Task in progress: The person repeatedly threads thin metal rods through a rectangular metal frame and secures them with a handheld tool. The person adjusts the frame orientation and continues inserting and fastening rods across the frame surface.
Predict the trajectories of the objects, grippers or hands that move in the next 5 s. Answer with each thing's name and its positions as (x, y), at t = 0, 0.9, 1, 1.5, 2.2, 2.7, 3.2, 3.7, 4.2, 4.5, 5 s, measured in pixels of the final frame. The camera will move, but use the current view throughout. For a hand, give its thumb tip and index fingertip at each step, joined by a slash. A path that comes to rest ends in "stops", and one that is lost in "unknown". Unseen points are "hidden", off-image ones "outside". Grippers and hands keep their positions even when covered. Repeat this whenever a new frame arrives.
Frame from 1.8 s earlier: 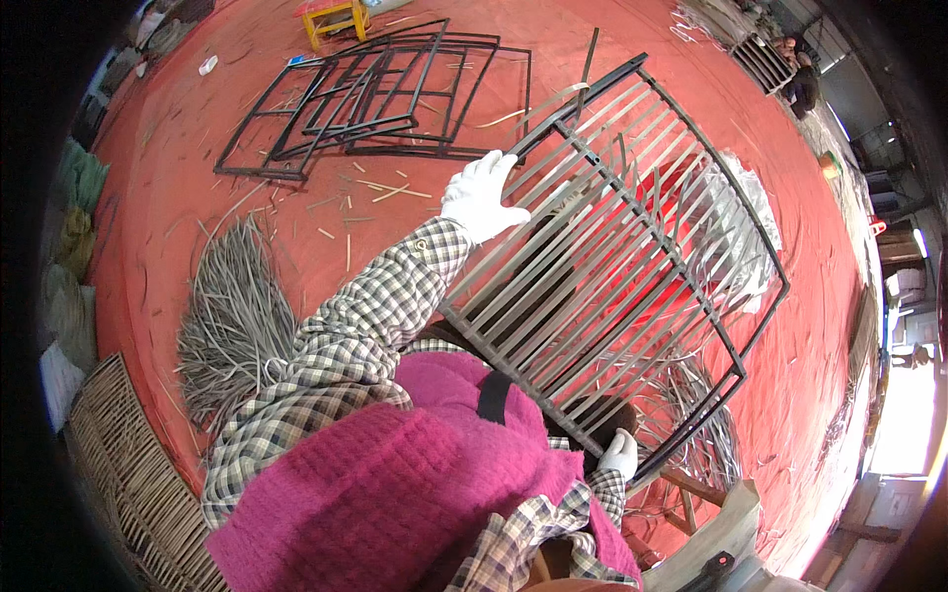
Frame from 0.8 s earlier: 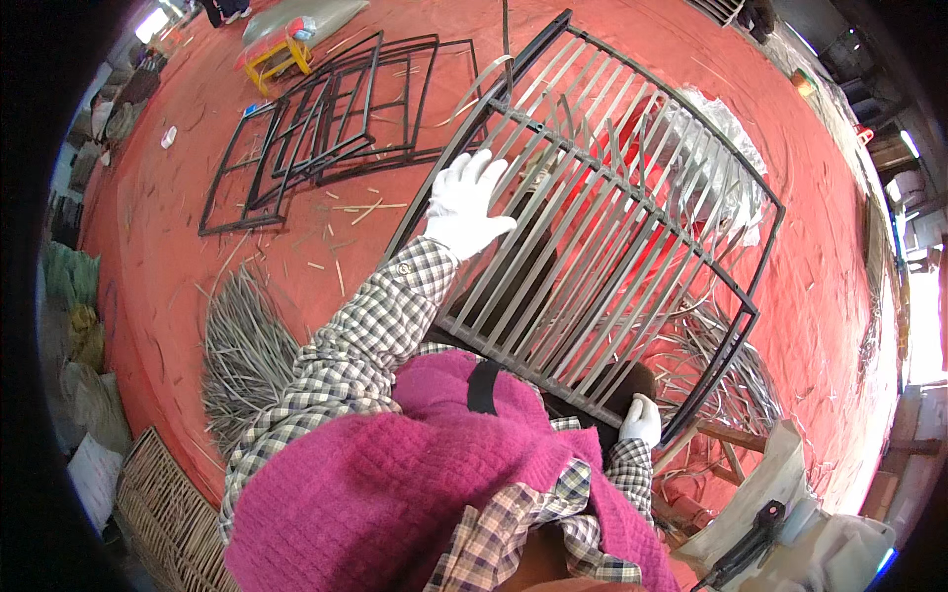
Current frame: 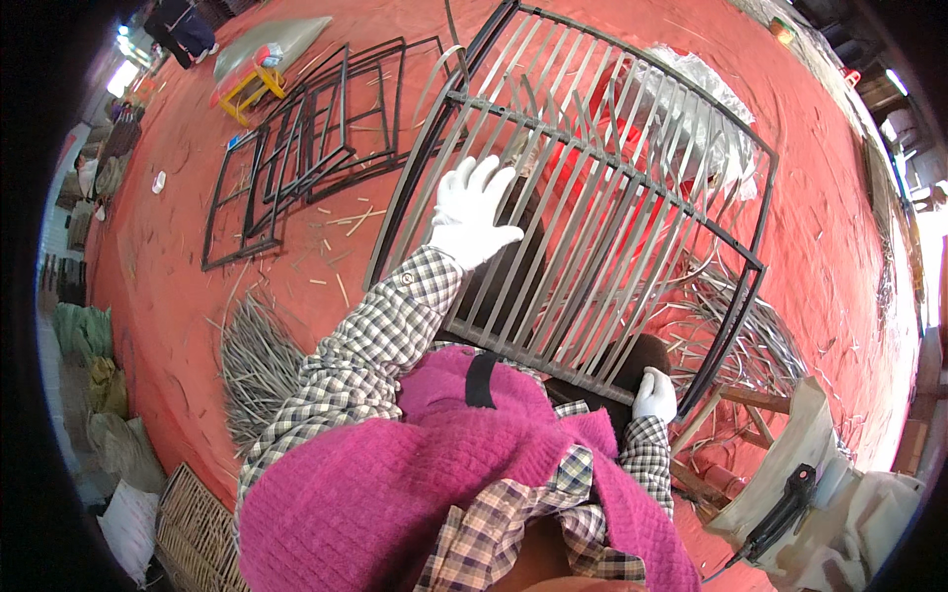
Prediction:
black metal frame strung with grey strips: (595, 163) (607, 164) (610, 165) (610, 165) (610, 163) (608, 163) (616, 167) (619, 167) (625, 168) stops
left hand: (514, 232)/(510, 170) (517, 229)/(520, 176) (517, 228)/(521, 175) (544, 234)/(551, 182) (573, 256)/(583, 198) (592, 272)/(605, 209) (613, 281)/(632, 220) (626, 287)/(647, 230) (641, 298)/(667, 242) (653, 309)/(681, 253) (655, 317)/(684, 269)

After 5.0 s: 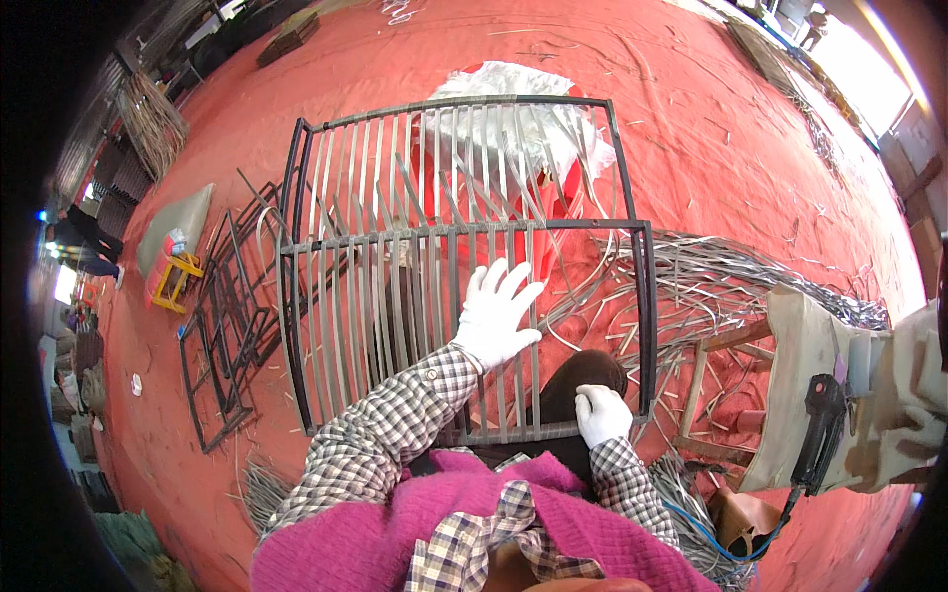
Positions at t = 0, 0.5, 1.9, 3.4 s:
black metal frame strung with grey strips: (452, 234) (457, 238) (467, 240) (467, 246)
long grey rattan strip: hidden (578, 196) (590, 155) (587, 188)
left hand: (536, 335)/(537, 283) (535, 344)/(536, 292) (532, 357)/(535, 303) (539, 357)/(541, 305)
right hand: (581, 395)/(582, 389) (539, 235)/(556, 214) (578, 161)/(583, 150) (585, 184)/(580, 184)

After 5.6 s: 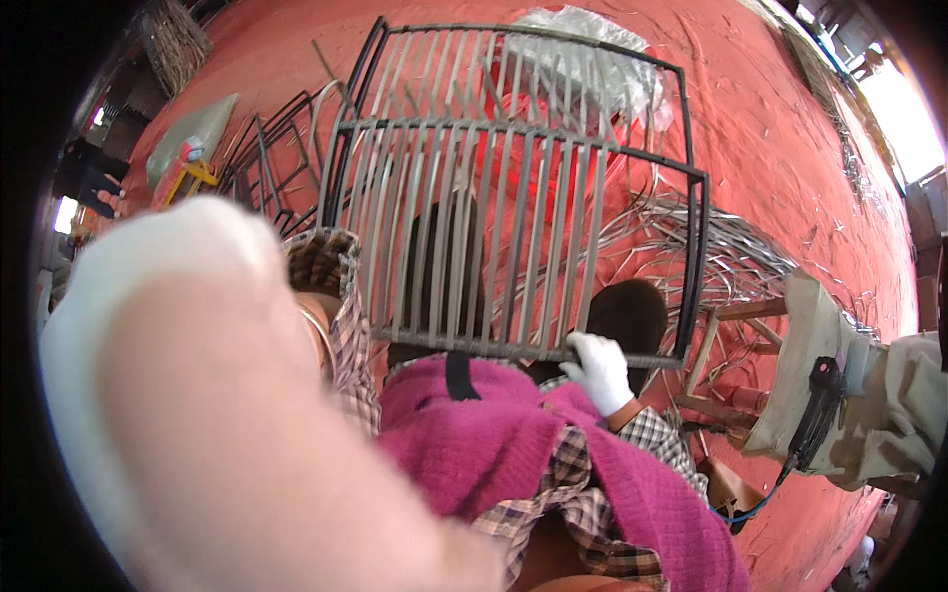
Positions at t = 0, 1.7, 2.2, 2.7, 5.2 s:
black metal frame strung with grey strips: (511, 141) (530, 155) (526, 153) (511, 156) (460, 165)
long grey rattan strip: hidden outside (811, 55) (748, 126) hidden
right hand: (565, 366)/(571, 343) outside unknown

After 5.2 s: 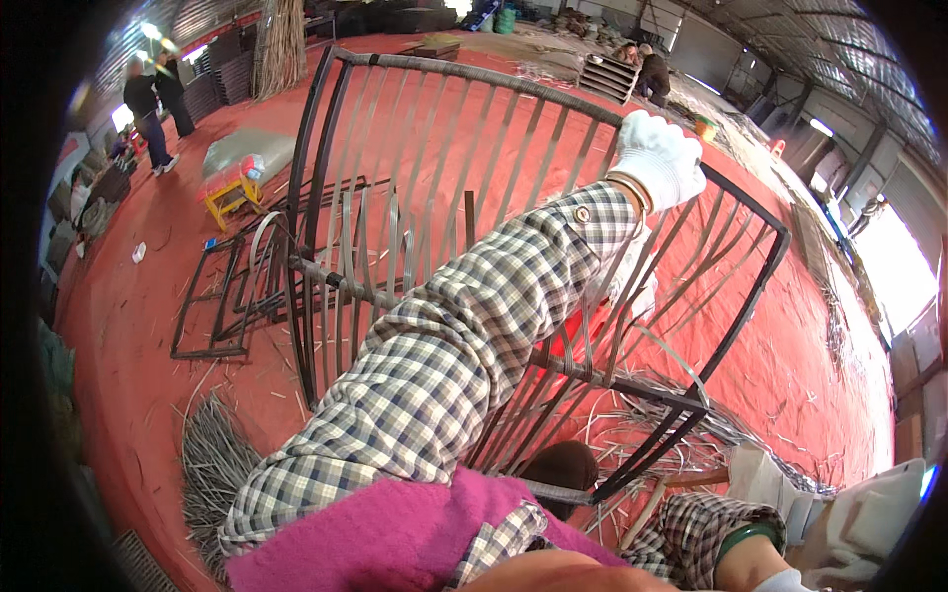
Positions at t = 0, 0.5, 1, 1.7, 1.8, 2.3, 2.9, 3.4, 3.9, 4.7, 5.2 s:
black metal frame strung with grey strips: (474, 303) (473, 303) (510, 315) (503, 321) (505, 319) (513, 334) (502, 330) (523, 336) (521, 346) (515, 335) (504, 341)
long grey rattan strip: hidden hidden (689, 362) (680, 202) (686, 203) (699, 291) (691, 343) (685, 357) (695, 222) (683, 262) (674, 293)
left hand: (689, 168)/(681, 161) (687, 166)/(680, 159) (690, 166)/(681, 157) (691, 167)/(691, 150) (691, 169)/(696, 152) (709, 181)/(717, 157) (703, 180)/(701, 157) (708, 190)/(702, 174) (708, 199)/(694, 185) (711, 181)/(704, 166) (543, 172)/(590, 143)

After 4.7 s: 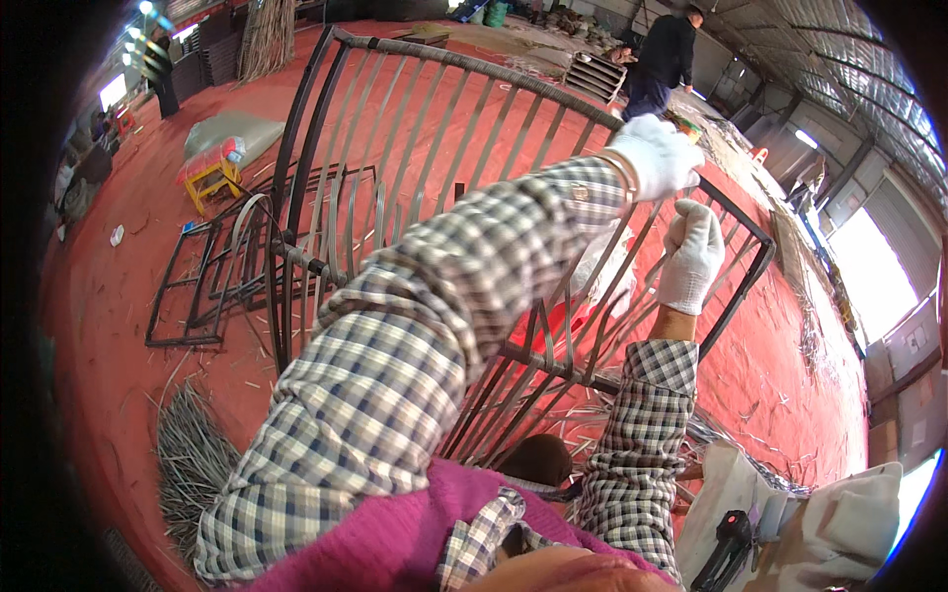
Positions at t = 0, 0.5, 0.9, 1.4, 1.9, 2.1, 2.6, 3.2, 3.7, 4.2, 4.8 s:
black metal frame strung with grey strips: (496, 311) (485, 317) (486, 316) (510, 318) (518, 334) (507, 340) (475, 335) (481, 319) (471, 332) (465, 331) (485, 303)
long grey rattan strip: (664, 244) (654, 276) (652, 275) (653, 267) (700, 239) (693, 253) (759, 367) (629, 304) (646, 250) (535, 408) (518, 445)
left hand: (694, 171)/(687, 157) (532, 152)/(579, 127) (539, 155)/(571, 140) (664, 185)/(678, 173) (713, 202)/(716, 176) (712, 201)/(711, 187) (666, 177)/(667, 168) (668, 183)/(662, 164) (651, 182)/(645, 172) (602, 184)/(595, 178) (525, 417)/(524, 411)
right hand: (703, 211)/(676, 210) (697, 215)/(673, 214) (689, 216)/(669, 214) (698, 219)/(683, 215) (716, 126)/(707, 134) (725, 141)/(717, 153) outside (570, 287)/(574, 268) (638, 236)/(642, 231) (532, 422)/(518, 426) (510, 472)/(500, 471)

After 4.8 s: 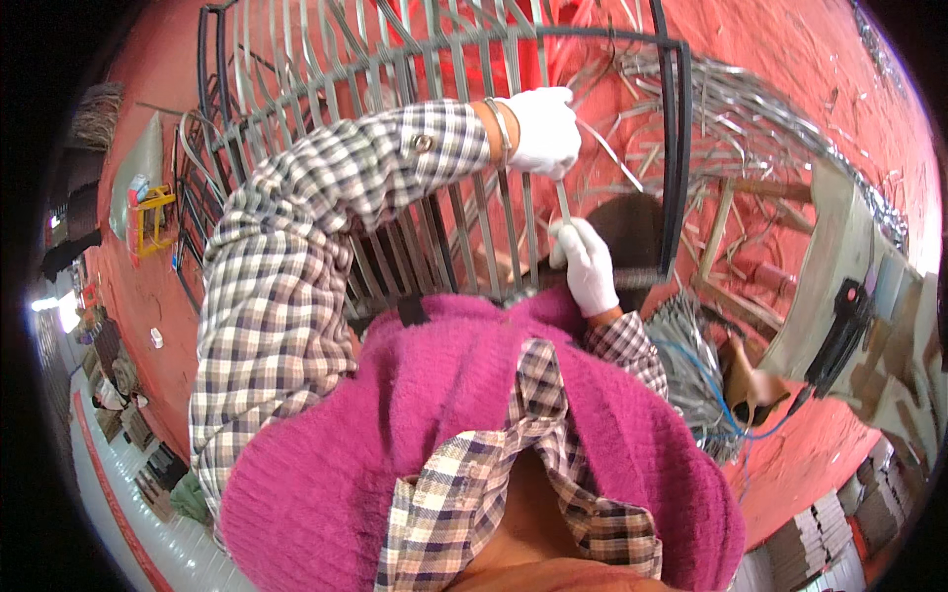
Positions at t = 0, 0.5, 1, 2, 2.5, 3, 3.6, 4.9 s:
black metal frame strung with grey strips: (422, 59) (446, 130) (443, 167) (406, 74) (416, 85) (421, 95) stops
long grey rattan strip: (563, 200) (547, 255) (557, 192) (522, 182) (533, 117) (534, 92) (535, 108) (538, 117)
left hand: (554, 161)/(550, 153) (558, 223)/(550, 217) (549, 289)/(559, 267) (549, 75)/(538, 75) (527, 27)/(503, 47) (526, 46)/(522, 50) (535, 74)/(518, 64) (544, 72)/(537, 69)
right hand: (569, 237)/(559, 239) (575, 276)/(588, 234) (566, 293)/(554, 295) (564, 294)/(568, 288) (564, 244)/(561, 232) (541, 67)/(532, 47) (539, 104)/(550, 112) (550, 102)/(552, 96)

